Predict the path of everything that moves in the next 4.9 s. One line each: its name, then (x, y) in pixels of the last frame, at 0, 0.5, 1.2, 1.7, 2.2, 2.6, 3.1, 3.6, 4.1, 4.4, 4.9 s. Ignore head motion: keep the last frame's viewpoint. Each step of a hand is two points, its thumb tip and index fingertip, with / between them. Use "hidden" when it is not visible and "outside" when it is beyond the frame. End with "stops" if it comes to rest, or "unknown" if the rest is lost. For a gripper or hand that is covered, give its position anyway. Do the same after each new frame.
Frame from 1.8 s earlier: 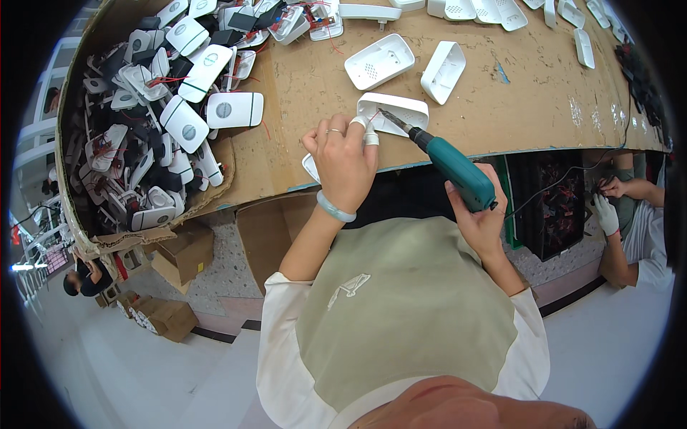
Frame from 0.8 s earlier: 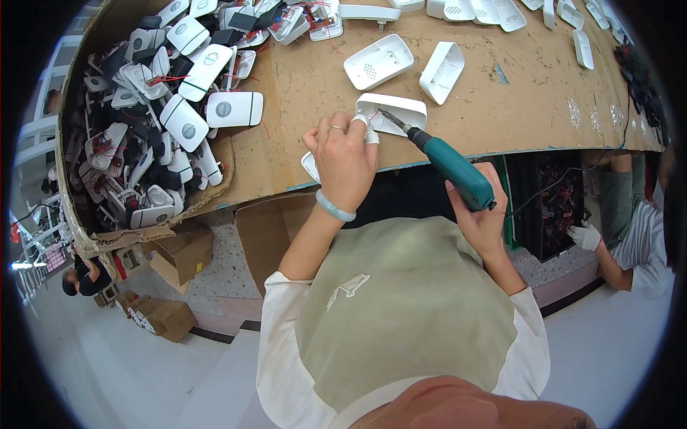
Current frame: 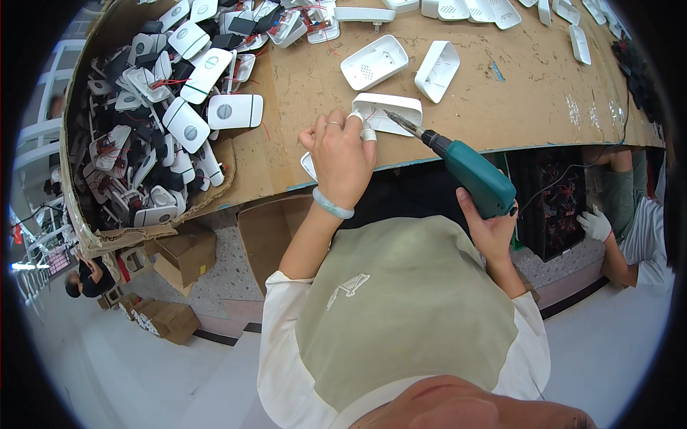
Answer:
green soldering gun: (472, 174) (473, 179) (458, 165) (453, 163) (453, 163) (454, 163) (453, 164) (456, 165) (467, 175) (497, 179) (523, 152)
white plastic shell: (388, 113) (388, 113) (385, 114) (384, 113) (388, 113) (389, 112) (389, 112) (389, 112) (390, 113) (385, 114) (274, 223)
white cover panel with wires: (313, 164) (339, 152) (316, 168) (317, 167) (318, 167) (318, 166) (318, 166) (318, 164) (319, 165) (315, 163) (301, 217)
left hand: (365, 132)/(359, 126) (348, 134)/(348, 114) (357, 120)/(356, 112) (361, 119)/(359, 110) (360, 121)/(361, 111) (361, 122)/(361, 111) (360, 121)/(361, 111) (360, 122)/(361, 110) (362, 122)/(362, 110) (361, 122)/(355, 116) (284, 226)/(280, 213)
right hand: (460, 190)/(469, 180) (459, 195)/(468, 184) (448, 181)/(456, 170) (445, 178)/(454, 167) (446, 177)/(455, 167) (447, 177)/(456, 167) (447, 177)/(457, 169) (450, 178)/(460, 167) (456, 189)/(466, 177) (474, 192)/(485, 180) (493, 169)/(507, 153)

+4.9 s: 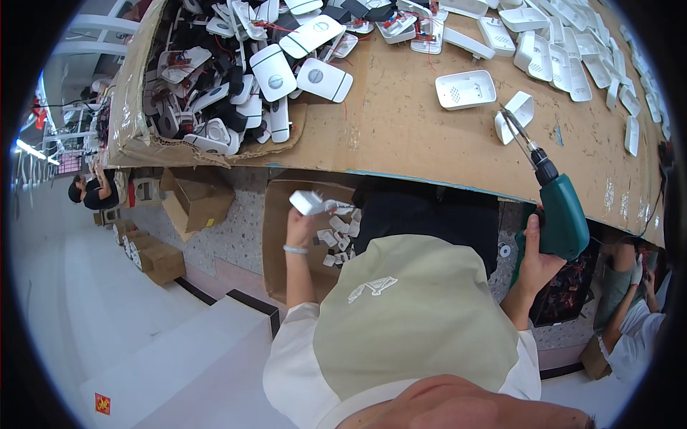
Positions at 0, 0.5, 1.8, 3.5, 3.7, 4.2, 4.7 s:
green soldering gun: (560, 209) (573, 214) (566, 198) (550, 209) stops
white cover panel with wires: hidden hidden (363, 11) (365, 161) (364, 159) (349, 138) (351, 138)
white plastic shell: hidden hidden (383, 56) (356, 107) (356, 107) (358, 94) (361, 91)
left hand: (315, 208)/(314, 195) (337, 195)/(329, 192) (330, 5)/(328, 3) (377, 189)/(332, 168) (382, 187)/(369, 162) (352, 168)/(358, 149) (340, 163)/(344, 149)
right hand: (532, 216)/(547, 207) (544, 218)/(555, 211) (538, 203)/(550, 195) (518, 218)/(538, 206) stops

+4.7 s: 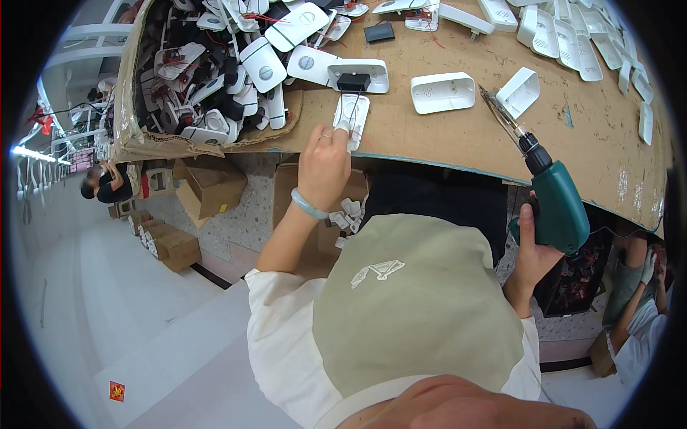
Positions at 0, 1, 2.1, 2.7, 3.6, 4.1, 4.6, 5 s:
green soldering gun: (558, 199) (558, 197) (555, 198) (556, 196) (547, 195) (517, 178) (510, 168) (508, 167)
white cover panel with wires: (350, 120) (366, 118) (363, 116) (365, 116) (379, 121) (402, 128) (395, 124) (395, 125)
left hand: (339, 146)/(343, 131) (356, 145)/(358, 123) (359, 128)/(351, 113) (356, 120)/(343, 102) (382, 111)/(375, 93) (439, 111)/(436, 101) stops
right hand: (525, 206)/(552, 190) (524, 202)/(545, 190) (525, 206)/(546, 192) (525, 204)/(546, 190) (520, 203)/(534, 193) (504, 188)/(513, 182) (499, 179)/(509, 171) (498, 178)/(507, 172)

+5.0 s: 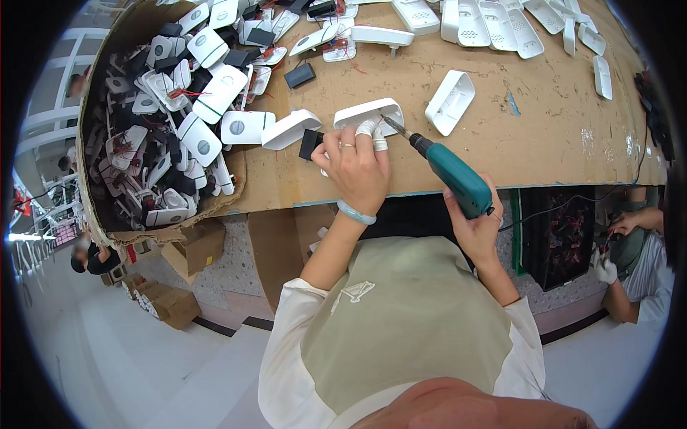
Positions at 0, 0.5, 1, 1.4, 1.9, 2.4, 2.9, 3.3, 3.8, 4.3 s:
green soldering gun: (456, 177) (456, 177) (461, 176) (455, 176) (462, 175) (466, 179) (485, 188) (474, 180) (462, 171) (455, 171)
white cover panel with wires: (334, 166) (334, 166) (334, 166) (334, 166) (334, 166) (334, 166) (351, 162) (366, 159) (337, 166) (338, 166)
right hand: (448, 191)/(456, 182) (449, 191)/(457, 183) (449, 191)/(458, 183) (446, 191)/(455, 183) (449, 192)/(457, 183) (452, 196)/(460, 186) (463, 204)/(473, 192) (456, 198)/(466, 188) (449, 189)/(457, 180) (445, 187)/(454, 178)

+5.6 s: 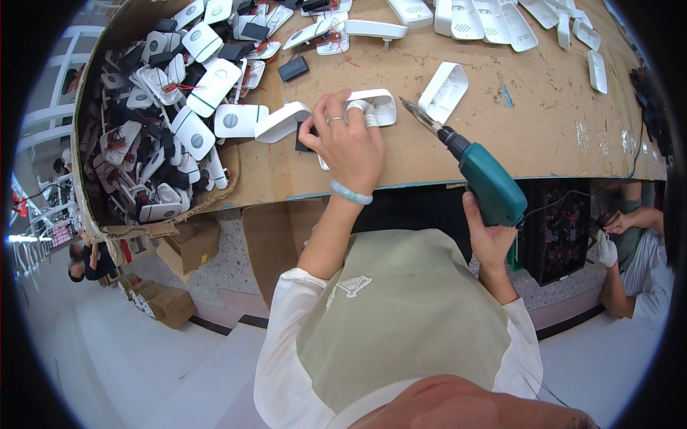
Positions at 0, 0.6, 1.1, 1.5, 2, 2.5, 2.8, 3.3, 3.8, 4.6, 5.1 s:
green soldering gun: (489, 180) (501, 183) (500, 184) (501, 186) (526, 183) (534, 168) (545, 181) (575, 181) (551, 150) (538, 150) (504, 187)
white plastic shell: (365, 108) (363, 109) (362, 109) (361, 110) (326, 180) hidden hidden hidden hidden hidden hidden
white cover panel with wires: (331, 159) (332, 156) (330, 156) (329, 157) (339, 222) hidden hidden hidden hidden hidden hidden
white plastic shell: (443, 92) (443, 92) (443, 92) (443, 92) (443, 92) (443, 92) (443, 92) (443, 101) (375, 119) stops
white plastic shell: (282, 122) (282, 122) (282, 122) (282, 122) (282, 122) (282, 122) (282, 122) (282, 122) (287, 111) (337, 87) (337, 87)
white cover panel with wires: hidden hidden hidden hidden hidden hidden hidden hidden hidden (163, 92) (314, 150)
left hand: (364, 123)/(360, 116) (363, 125)/(353, 121) (360, 127)/(351, 117) (361, 129)/(350, 115) (323, 197)/(331, 159) (311, 245)/(308, 241) (311, 215)/(302, 217) (426, 113)/(420, 93) (295, 116)/(286, 99) (172, 83)/(172, 72) (309, 154)/(309, 135)
right hand: (463, 193)/(475, 184) (474, 198)/(489, 181) (472, 199)/(487, 181) (472, 201)/(486, 183) (489, 195)/(506, 180) (499, 181)/(509, 169) (507, 186)/(517, 175) (539, 182)/(550, 169) (517, 161)/(527, 146) (505, 167)/(517, 148) (473, 200)/(488, 184)

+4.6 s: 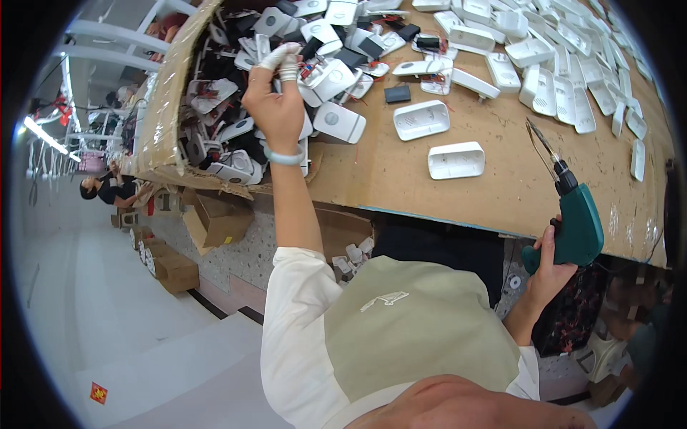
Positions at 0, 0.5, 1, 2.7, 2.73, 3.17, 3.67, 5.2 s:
green soldering gun: (577, 219) (544, 245) (501, 230) (497, 226) (498, 226) (508, 234) (492, 222) (527, 230)
white cover panel with wires: (281, 64) (402, 170) (391, 191) (389, 193) (389, 193) (389, 193) (389, 194) (385, 186)
left hand: (293, 60)/(296, 50) (394, 172)/(402, 155) (433, 177)/(429, 170) (432, 178)/(430, 166) (432, 178)/(429, 166) (432, 177)/(428, 166) (431, 176)/(425, 168) (437, 176)/(433, 166)
right hand: (549, 228)/(561, 214) (517, 250)/(532, 239) (489, 240)/(499, 233) (487, 236)/(496, 229) (487, 236)/(497, 229) (492, 242)/(503, 235) (485, 233)/(494, 226) (507, 244)/(518, 236)

